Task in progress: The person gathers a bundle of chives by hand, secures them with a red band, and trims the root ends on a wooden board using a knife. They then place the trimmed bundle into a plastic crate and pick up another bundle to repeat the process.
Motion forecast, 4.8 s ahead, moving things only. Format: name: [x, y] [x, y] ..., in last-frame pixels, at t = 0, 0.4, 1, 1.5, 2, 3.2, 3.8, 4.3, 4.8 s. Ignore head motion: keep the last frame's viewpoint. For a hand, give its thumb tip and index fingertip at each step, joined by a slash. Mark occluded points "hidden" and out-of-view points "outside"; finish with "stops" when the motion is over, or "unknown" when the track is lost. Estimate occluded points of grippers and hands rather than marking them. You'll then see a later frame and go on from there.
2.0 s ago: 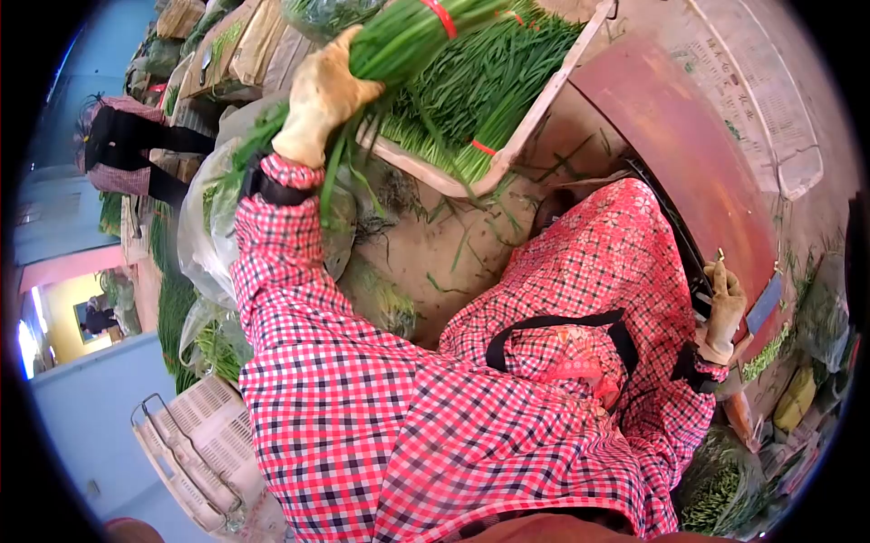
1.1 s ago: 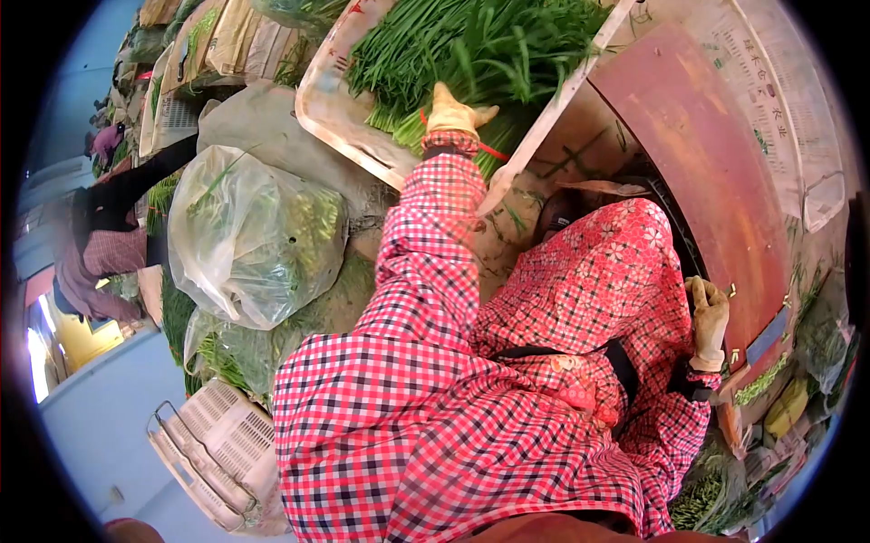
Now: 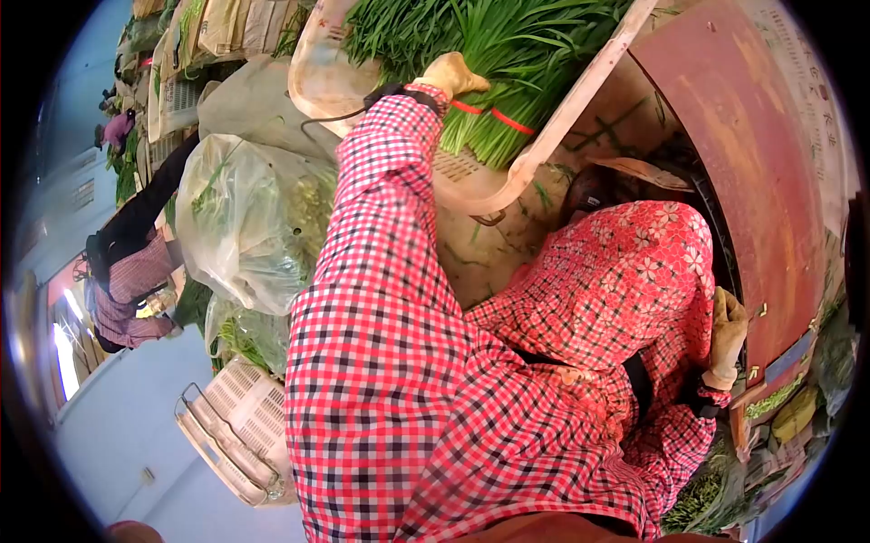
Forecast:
chive bundle with red band: [496, 52] [487, 34] [369, 27] stops
chive bundle with red band: hidden hidden hidden hidden outside outside outside [511, 534] [517, 499]
chive bundle with red band: hidden hidden hidden hidden outside outside outside [507, 521] [493, 485]
left hand: [486, 87]/[452, 70] [494, 93]/[467, 85] [499, 355]/[509, 336] [655, 313]/[660, 298] [710, 327]/[709, 312] [718, 319]/[714, 313] [711, 345]/[707, 343] [707, 321]/[703, 307] [706, 319]/[698, 294]
right hand: [720, 292]/[710, 293] [719, 296]/[711, 304] [573, 541]/[578, 538] outside outside outside outside outside [538, 484]/[536, 500]

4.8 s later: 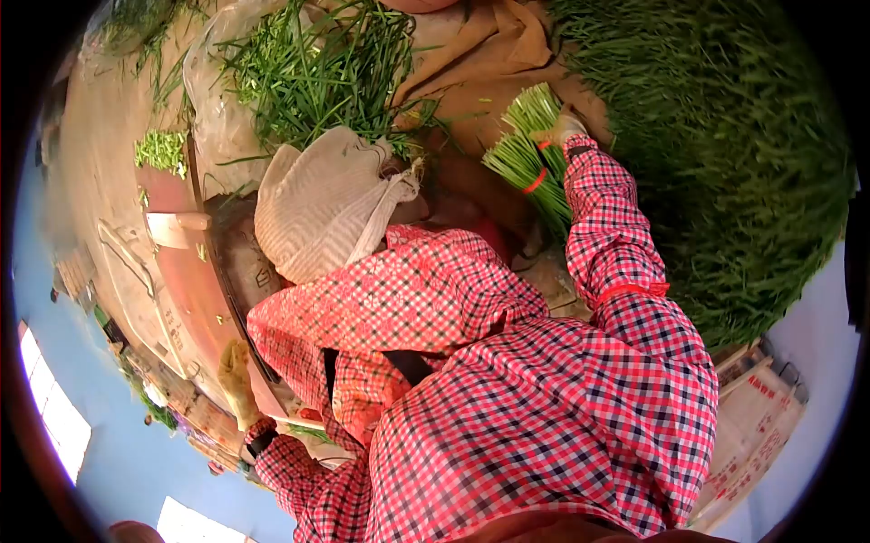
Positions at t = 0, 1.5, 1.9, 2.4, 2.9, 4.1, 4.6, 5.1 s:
chive bundle with red band: [564, 152] [232, 380] [247, 369] [251, 352] [261, 352] [255, 347] [262, 306] [260, 352]
left hand: [235, 345]/[234, 338] [237, 394]/[220, 355] [228, 370]/[225, 347] [246, 357]/[222, 333] [260, 381]/[218, 333] [271, 327]/[202, 337] [240, 290]/[204, 277] [227, 335]/[210, 317]
right hand: [531, 134]/[568, 104] [236, 362]/[223, 324] [242, 337]/[242, 317] [256, 320]/[255, 288] [264, 301]/[267, 273] [224, 335]/[244, 284] [249, 295]/[266, 216] [246, 282]/[253, 203]

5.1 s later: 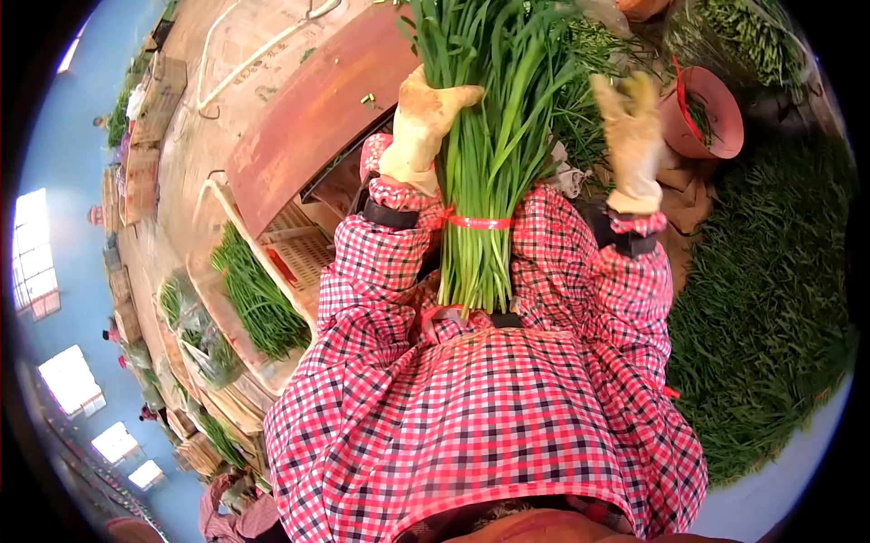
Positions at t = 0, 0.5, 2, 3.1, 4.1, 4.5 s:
chive bundle with red band: [492, 133] [498, 130] [504, 144] [504, 155] [519, 134] [518, 132]
left hand: [478, 91]/[470, 70] [484, 87]/[468, 67] [515, 181]/[462, 110] [523, 214]/[458, 128] [515, 114]/[499, 80] [498, 87]/[495, 65]
right hand: [598, 83]/[624, 70] [538, 74]/[548, 93] [535, 155]/[539, 126] [625, 181]/[637, 162] [572, 111]/[570, 101] [553, 81]/[580, 85]

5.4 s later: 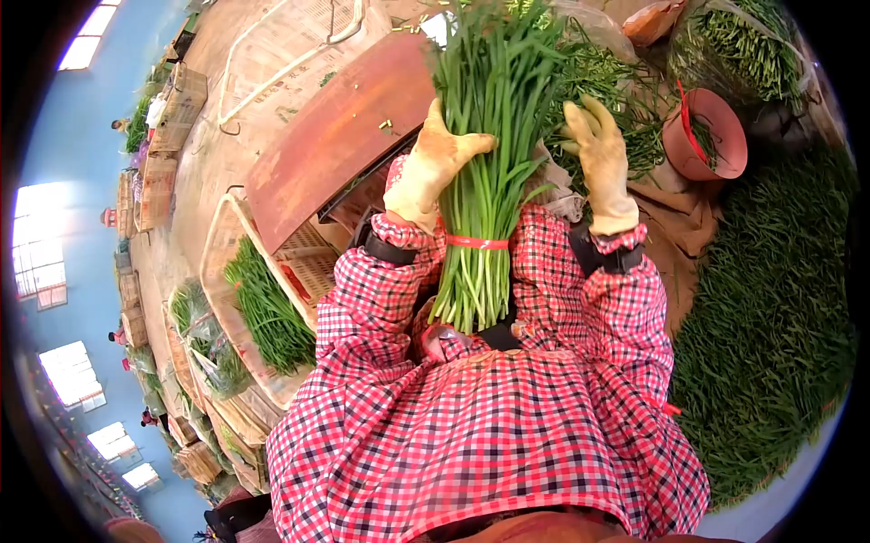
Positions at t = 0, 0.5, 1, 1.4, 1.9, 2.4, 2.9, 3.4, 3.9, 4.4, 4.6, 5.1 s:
left hand: [487, 138]/[463, 102] [469, 119]/[467, 100] [463, 123]/[470, 110] [460, 153]/[467, 126] [458, 165]/[460, 124] [459, 161]/[461, 124] [463, 134]/[468, 119] [480, 119]/[462, 88] [462, 119]/[466, 104] [457, 121]/[469, 112] [462, 125]/[471, 111] [463, 127]/[470, 111]
right hand: [573, 107]/[580, 100] [544, 113]/[568, 100] [520, 103]/[563, 88] [548, 107]/[517, 62] [509, 131]/[517, 104] [503, 135]/[515, 124] [544, 107]/[531, 93] [518, 81]/[504, 53] [517, 90]/[510, 72] [591, 46]/[587, 22] [526, 86]/[503, 58] [500, 123]/[473, 84]

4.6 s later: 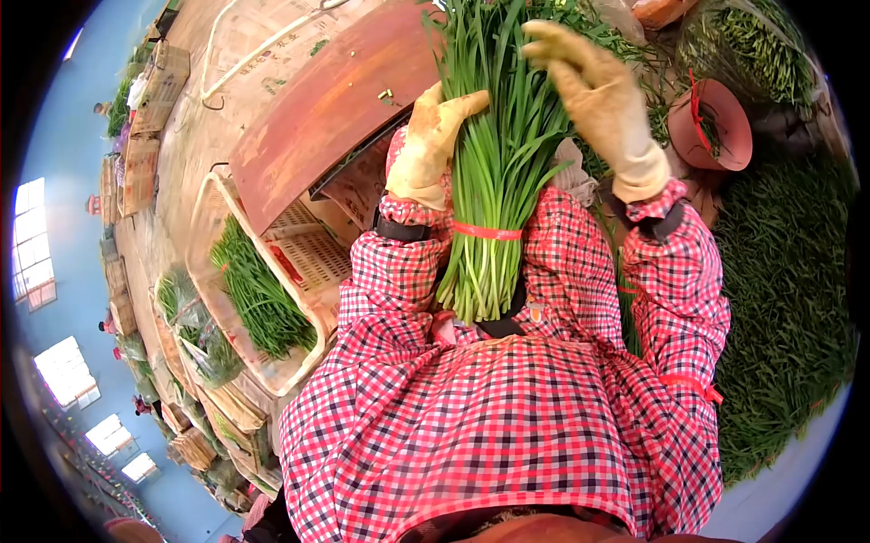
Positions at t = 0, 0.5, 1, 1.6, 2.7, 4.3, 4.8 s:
chive bundle with red band: [500, 143] [497, 144] [512, 149] [505, 140] [500, 138] [489, 118] [435, 156]
left hand: [478, 97]/[486, 83] [476, 99]/[483, 83] [518, 122]/[501, 70] [512, 123]/[455, 65] [511, 88]/[493, 62] [447, 38]/[455, 32] [389, 139]/[410, 120]
right hand: [551, 61]/[530, 30] [515, 98]/[489, 55] [523, 62]/[527, 35] [571, 122]/[571, 113] [526, 102]/[536, 86] outside [504, 223]/[525, 142]

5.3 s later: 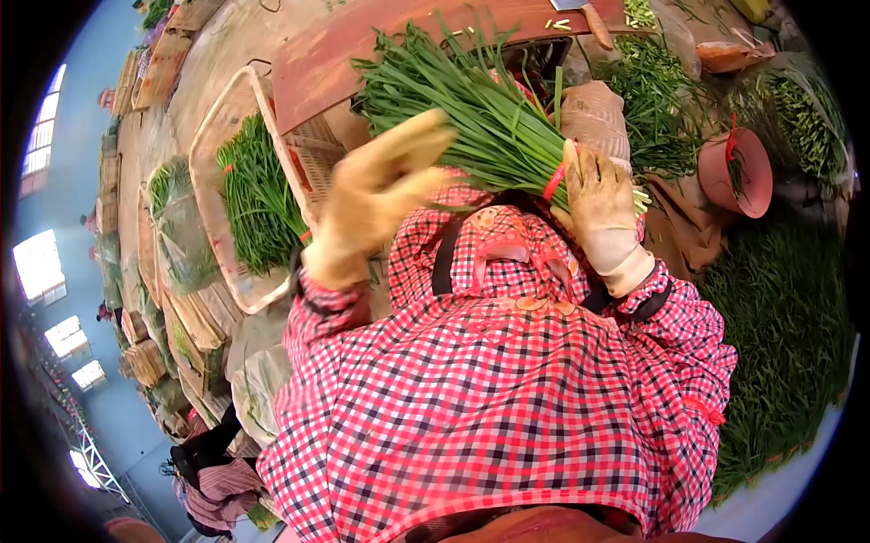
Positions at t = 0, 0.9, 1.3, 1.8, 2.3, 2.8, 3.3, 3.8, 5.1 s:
chive bundle with red band: [492, 136] [467, 144] [471, 149] [504, 152] [486, 116] [334, 32] [519, 1] outside [369, 5]
left hand: [450, 176]/[440, 121] [560, 184]/[574, 157] [565, 189]/[576, 161] [562, 185]/[586, 154] [521, 145]/[508, 84] [373, 46]/outside [439, 74]/[428, 13] outside [398, 37]/[409, 36]
right hand: [556, 210]/[569, 145] [471, 97]/[470, 75] [504, 91]/[475, 69] [686, 86]/[687, 82] [679, 148]/[657, 150] outside outside outside [605, 3]/outside

